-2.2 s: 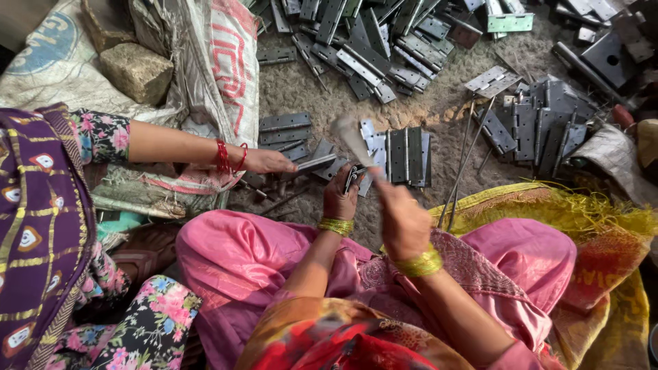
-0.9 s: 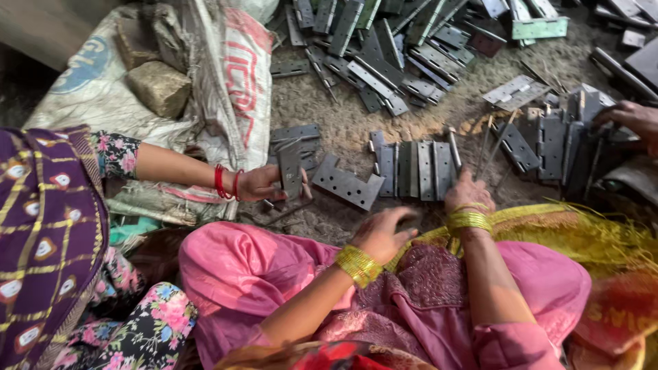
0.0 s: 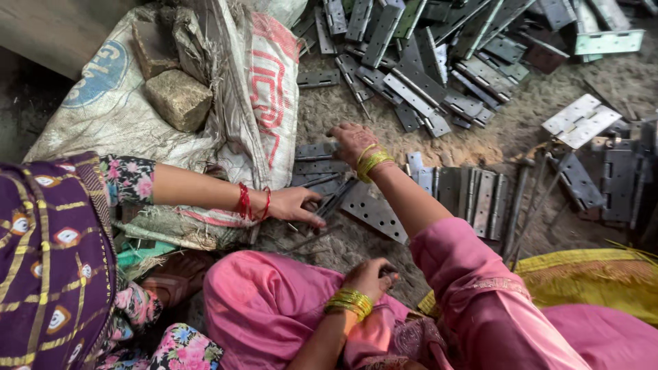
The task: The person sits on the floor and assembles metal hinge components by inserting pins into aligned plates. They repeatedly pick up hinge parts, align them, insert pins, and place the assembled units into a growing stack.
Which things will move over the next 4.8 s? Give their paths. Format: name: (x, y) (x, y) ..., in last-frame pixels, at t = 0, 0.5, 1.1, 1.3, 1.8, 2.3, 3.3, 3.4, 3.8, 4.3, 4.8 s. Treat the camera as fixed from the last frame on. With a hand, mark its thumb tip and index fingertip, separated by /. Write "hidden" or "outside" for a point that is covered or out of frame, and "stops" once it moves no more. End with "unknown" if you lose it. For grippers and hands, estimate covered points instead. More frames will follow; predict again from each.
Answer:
long steel bolt: (516, 206) (516, 206) (516, 206) (516, 206) (516, 206) (516, 206) (516, 206) (516, 206) (516, 206) (516, 206) (519, 185)
bunch of grey steel hinges: (317, 158) (313, 162) (317, 173) (316, 154) (303, 182) (307, 174) (390, 235) (386, 235) (404, 237) (407, 237) (397, 245)
left hand: (397, 275)/(391, 272) (397, 275)/(393, 271) (399, 276)/(392, 271) (397, 276)/(391, 272) (389, 278)/(386, 268) (396, 270)/(390, 264) (407, 250)/(398, 253) (405, 248)/(398, 249) (411, 240)/(402, 235) (396, 235)/(399, 226) (402, 238)/(400, 232)
right hand: (336, 156)/(331, 135) (332, 148)/(332, 140) (342, 154)/(340, 142) (334, 159)/(330, 150) (319, 172)/(320, 160) (328, 162)/(323, 154) (406, 253)/(409, 245) (407, 251)/(411, 241) (421, 246)/(426, 236) (428, 238)/(428, 227) (502, 211)/(508, 206)

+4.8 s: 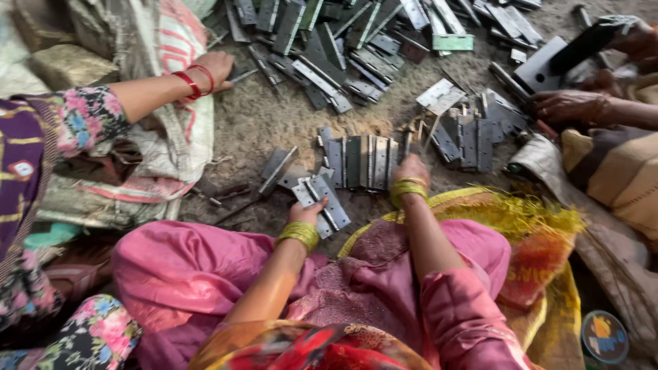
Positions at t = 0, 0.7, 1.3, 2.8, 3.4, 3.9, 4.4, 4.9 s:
long steel bolt: (407, 146) (400, 146) (309, 178) (426, 153) (429, 172) stops
bunch of grey steel hinges: (322, 203) (316, 184) (311, 185) (363, 161) hidden hidden hidden hidden
bunch of dark steel hinges: hidden hidden hidden hidden hidden (315, 77) (325, 206) (314, 217)
left hand: (326, 198)/(323, 194) (322, 185)/(314, 173) (319, 189)/(310, 178) (337, 209)/(337, 200) (317, 221)/(317, 217) (318, 220)/(321, 215) (312, 199)/(315, 205) (303, 212)/(302, 215)
right hand: (398, 165)/(401, 162) (399, 167)/(404, 168) (335, 212)/(324, 183) (415, 177)/(427, 167) (341, 118)/(346, 112) (330, 105)/(331, 88) (340, 211)/(335, 196) (315, 223)/(315, 209)

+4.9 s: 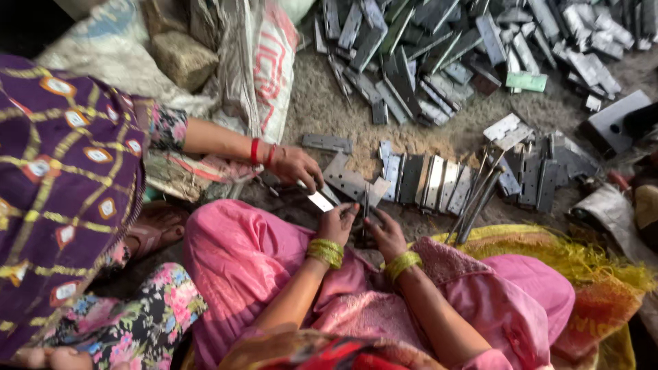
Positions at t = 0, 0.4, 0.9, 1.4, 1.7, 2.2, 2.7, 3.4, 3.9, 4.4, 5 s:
bunch of dark steel hinges: (365, 214) (365, 207) (363, 207) (358, 194) (343, 188) (364, 199) (355, 201) (367, 195) (367, 203) (369, 201) (365, 196)
left hand: (356, 207)/(353, 209) (349, 206)/(352, 204) (364, 204)/(363, 198) (361, 195)/(356, 189) (345, 187)/(339, 185) (367, 195)/(363, 191) (358, 192)/(354, 186) (373, 193)/(366, 186) (360, 196)/(356, 189) (368, 192)/(367, 188) (370, 194)/(366, 185)
right hand: (366, 220)/(367, 207) (379, 220)/(377, 207) (390, 116)/(402, 111) (379, 102)/(392, 83) (392, 131)/(380, 138) (381, 211)/(380, 199) (391, 206)/(393, 195) (381, 216)/(380, 192) (394, 212)/(391, 202) (417, 142)/(418, 141) (414, 89)/(416, 84)

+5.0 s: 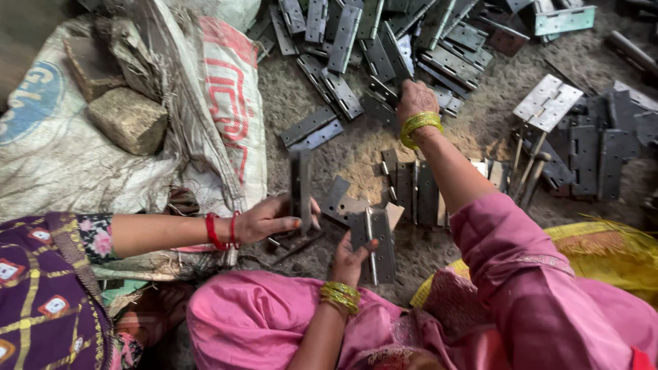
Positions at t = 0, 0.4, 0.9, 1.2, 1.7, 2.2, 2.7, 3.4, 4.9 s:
long steel bolt: (531, 183) (531, 183) (534, 173) (532, 179) (577, 149) (446, 190) (545, 226) (399, 207) (437, 176)
bunch of dark steel hinges: (372, 245) (375, 245) (378, 257) (375, 261) (385, 237) (372, 235) (369, 228) (377, 238) (381, 245)
left hand: (376, 243)/(371, 229) (350, 237)/(353, 222) (376, 257)/(374, 245) (385, 258)/(380, 248) (403, 244)/(389, 233) (387, 239)/(377, 226) (382, 233)/(368, 221) (386, 242)/(380, 223) (391, 243)/(387, 228)
right hand: (404, 99)/(405, 92) (395, 224)/(384, 217) (516, 208)/(529, 204) (539, 213)/(541, 216) (581, 211)/(595, 189) (486, 305)/(486, 293) (509, 322)/(497, 311) (430, 278)/(443, 275) (436, 242)/(446, 224)

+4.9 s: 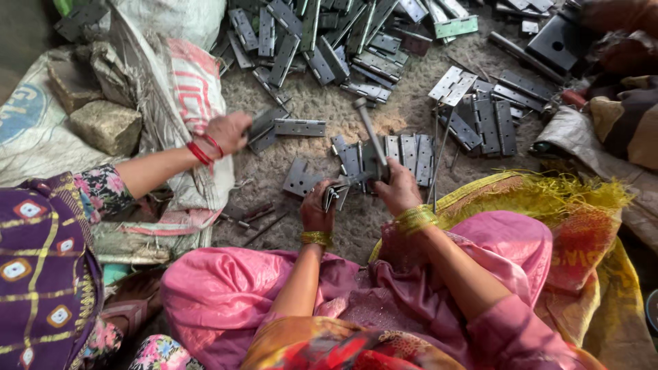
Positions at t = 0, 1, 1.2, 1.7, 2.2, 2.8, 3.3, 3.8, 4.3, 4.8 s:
long steel bolt: (372, 139) (408, 128) (411, 130) (365, 148) (385, 136) (407, 140) (339, 164) (329, 176) (347, 165) (327, 160)
bunch of dark steel hinges: (332, 195) (365, 159) hidden hidden hidden hidden hidden hidden hidden hidden
steel hinge with pin: hidden hidden (363, 150) (366, 196) (302, 173) (326, 185) (329, 182) (319, 185) (326, 186) (315, 180)
left hand: (339, 192)/(335, 181) (354, 152)/(352, 151) (348, 147)/(351, 153) (351, 214)/(340, 168) (311, 181)/(308, 177) (331, 184)/(321, 174) (332, 186)/(325, 173) (327, 184)/(320, 173) (324, 183)/(321, 167) (321, 180)/(314, 169)
right hand: (373, 183)/(379, 168) (399, 153)/(403, 157) (391, 158)/(398, 162) (377, 194)/(382, 175) (392, 160)/(392, 165) (382, 182)/(380, 179) (348, 193)/(354, 190) (350, 191)/(356, 193) (359, 182)/(368, 191) (345, 180)/(356, 190)

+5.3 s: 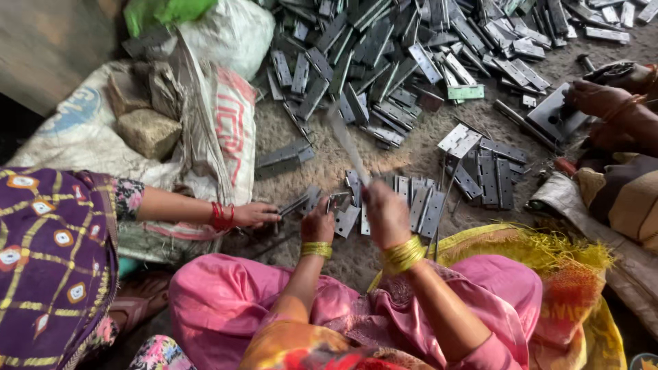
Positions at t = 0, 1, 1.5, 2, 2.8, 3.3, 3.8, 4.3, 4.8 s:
long steel bolt: (350, 149) (476, 185) (460, 181) (459, 193) (460, 215) (460, 215) (449, 184) (463, 189) (428, 142)
steel hinge with pin: (329, 205) (373, 197) (398, 196) hidden hidden hidden hidden hidden hidden
shiny open steel hinge: (460, 140) (460, 140) (460, 140) (468, 140) (370, 248) (352, 256) (323, 243) (333, 216) (333, 223)
dark open steel hinge: hidden (499, 186) (499, 186) (499, 186) (505, 182) (385, 218) hidden hidden hidden
left hand: (330, 214)/(326, 199) (378, 199)/(359, 198) (400, 189)/(393, 180) (463, 145)/(449, 139) (361, 257)/(357, 239) (352, 243)/(349, 241) (319, 242)/(316, 239) (344, 218)/(332, 207) (344, 222)/(337, 209)
right hand: (370, 193)/(368, 201) (469, 211)/(480, 209) (451, 196)/(457, 196) (473, 191)/(479, 188) (501, 189)/(523, 186) (390, 218)/(401, 213) (435, 203)/(443, 204) (462, 215)/(470, 215) (417, 208)/(409, 209)

